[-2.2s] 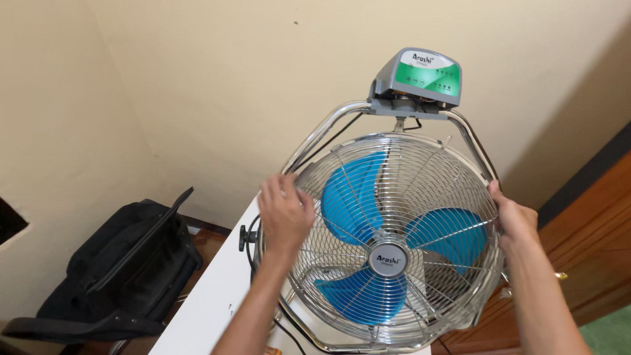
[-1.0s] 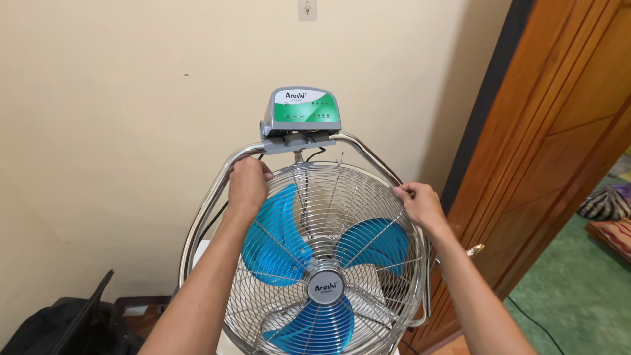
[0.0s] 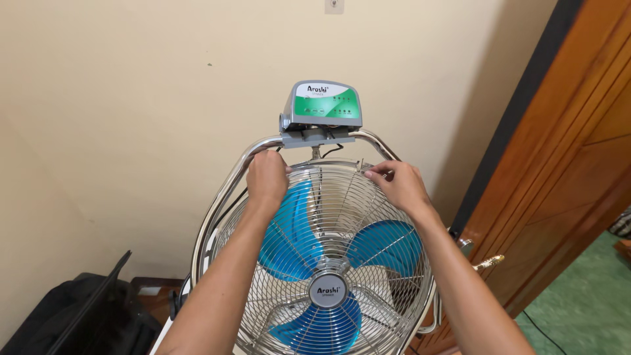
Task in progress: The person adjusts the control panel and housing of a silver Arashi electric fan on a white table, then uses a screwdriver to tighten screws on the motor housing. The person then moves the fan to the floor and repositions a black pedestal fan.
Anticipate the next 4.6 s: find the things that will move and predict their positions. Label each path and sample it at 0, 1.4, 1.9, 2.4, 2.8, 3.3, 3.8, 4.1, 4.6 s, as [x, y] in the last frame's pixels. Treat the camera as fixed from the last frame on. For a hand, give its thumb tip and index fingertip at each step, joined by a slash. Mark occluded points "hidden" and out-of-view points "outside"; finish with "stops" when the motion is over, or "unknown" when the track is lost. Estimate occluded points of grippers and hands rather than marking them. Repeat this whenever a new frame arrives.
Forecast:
left hand: [285, 169]/[284, 169] [284, 166]/[269, 175] [260, 181]/[265, 175] [258, 176]/[264, 174] [327, 182]/[331, 175] [360, 154]/[361, 159] [361, 152]/[362, 155] stops
right hand: [368, 176]/[373, 172] [431, 218]/[439, 221] [434, 224]/[436, 226] [434, 233]/[436, 236] [434, 222]/[436, 224] [437, 222]/[438, 223] [436, 220]/[438, 221] [433, 215]/[434, 215] [429, 215]/[433, 217]

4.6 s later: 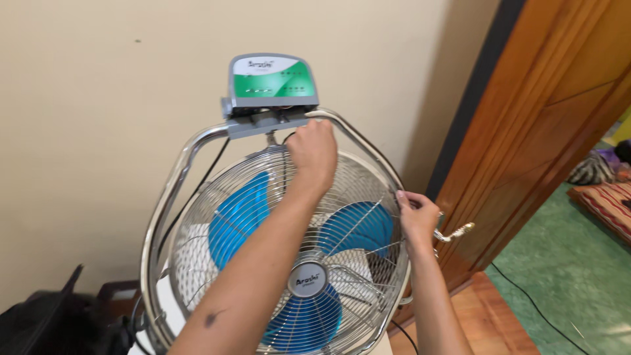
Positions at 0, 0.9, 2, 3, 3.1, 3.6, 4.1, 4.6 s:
silver Arashi fan with blue blades: [298, 252] [300, 251] [304, 252] [311, 238] stops
left hand: [322, 129]/[322, 135] [311, 141]/[312, 140] [192, 315]/[172, 300] outside outside outside/[226, 351] outside/[236, 346] outside
right hand: [399, 192]/[403, 193] [400, 194]/[403, 193] [266, 232]/[265, 226] [332, 354]/outside outside outside outside outside

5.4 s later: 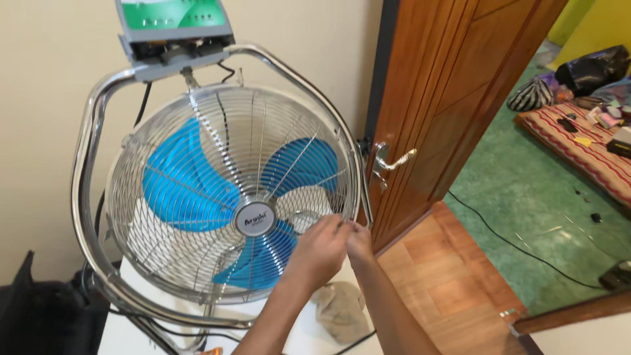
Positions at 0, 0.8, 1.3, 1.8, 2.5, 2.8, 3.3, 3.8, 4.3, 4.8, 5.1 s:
silver Arashi fan with blue blades: [242, 195] [240, 204] [241, 208] [244, 205] [244, 207] stops
left hand: [342, 245]/[346, 230] [306, 96]/[303, 100] [316, 98]/[318, 100] [290, 90]/[292, 92] [301, 93]/[303, 96] [277, 85]/[273, 80] [190, 91]/[187, 89] [220, 85]/[225, 91] [229, 77]/[233, 81] [232, 78]/[234, 78] [229, 81]/[231, 83]
right hand: [344, 221]/[339, 218] [340, 126]/[342, 128] [342, 119]/[345, 124] [337, 125]/[342, 127] [337, 118]/[342, 122] [337, 119]/[344, 122] [338, 119]/[344, 122] [339, 119]/[344, 121] [337, 119]/[341, 119] [336, 118]/[341, 119] [330, 119]/[334, 119]

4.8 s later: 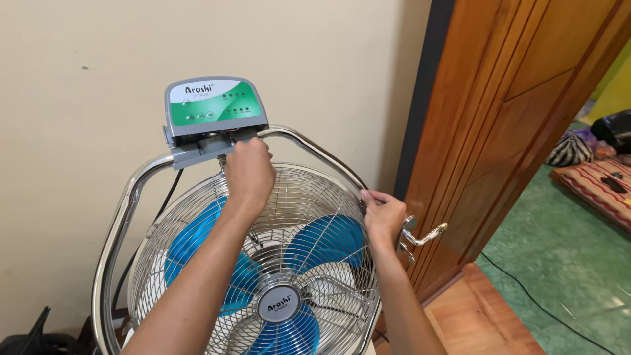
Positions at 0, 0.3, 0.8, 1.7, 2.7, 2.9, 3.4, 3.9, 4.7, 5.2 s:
silver Arashi fan with blue blades: [266, 274] [267, 274] [266, 273] [267, 274] [261, 274] [263, 277] [263, 275] [265, 277] [254, 288] [247, 293]
left hand: [263, 156]/[265, 155] [259, 158]/[262, 159] [259, 158]/[262, 159] [260, 167]/[265, 155] [226, 177]/[219, 185] [225, 177]/[219, 187] [225, 179]/[219, 186] [227, 179]/[222, 185] [180, 326]/[123, 326] [178, 337]/[131, 325]
right hand: [364, 192]/[369, 192] [358, 193]/[362, 192] [361, 201]/[356, 194] [303, 173]/[299, 169] [260, 221]/[253, 159] [260, 219]/[252, 162] [259, 231]/[256, 161] [261, 224]/[256, 161] [132, 329]/[125, 317] [133, 321]/[124, 308]

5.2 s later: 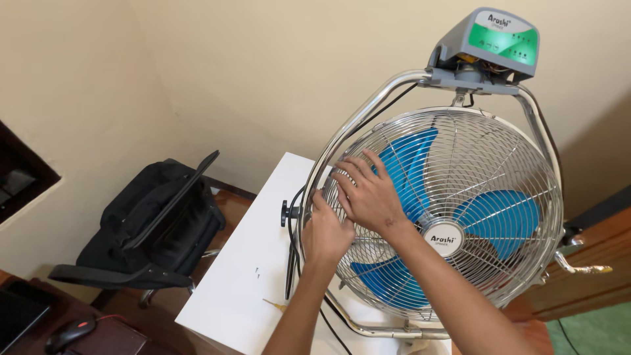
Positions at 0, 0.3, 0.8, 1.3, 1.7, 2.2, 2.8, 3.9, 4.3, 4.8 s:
silver Arashi fan with blue blades: [436, 215] [436, 213] [437, 213] [437, 216] [442, 215] [414, 208] [425, 207] [407, 200] [438, 212] [434, 213]
left hand: [349, 219]/[317, 192] [350, 214]/[319, 191] [354, 227]/[312, 192] [344, 222]/[314, 193] [414, 256]/[410, 230] [492, 332]/[504, 322] [520, 288]/[535, 277] [472, 310]/[476, 313] [344, 287]/[334, 276] [347, 293]/[349, 290]
right hand: [339, 188]/[336, 175] [338, 188]/[334, 176] [337, 194]/[334, 181] [334, 194]/[333, 184] [435, 229]/[443, 213] [500, 300]/[480, 296] [460, 292]/[490, 288] [452, 300]/[471, 302] [423, 298]/[451, 288] [397, 297]/[406, 283]

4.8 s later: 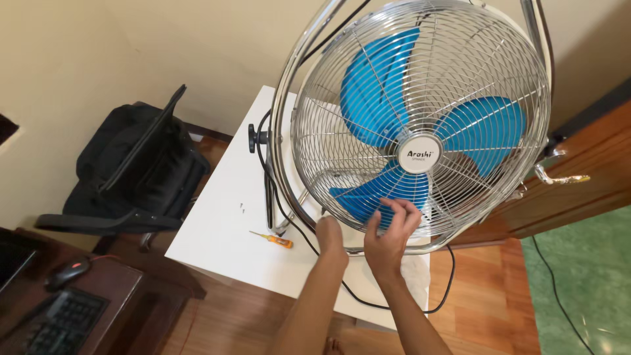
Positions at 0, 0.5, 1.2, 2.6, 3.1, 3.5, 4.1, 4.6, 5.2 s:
silver Arashi fan with blue blades: [416, 128] [416, 127] [415, 127] [410, 130] [411, 135] [406, 134] [414, 129] [417, 113] [421, 104]
left hand: [331, 218]/[334, 216] [341, 217]/[336, 207] [324, 219]/[332, 210] [330, 86]/[290, 42] [361, 87]/[303, 14] [347, 104]/[288, 44] [359, 20]/outside outside outside
right hand: [376, 213]/[385, 200] [370, 209]/[383, 192] [345, 217]/[384, 188] [439, 125]/[476, 100] [468, 96]/[527, 44] outside outside outside outside

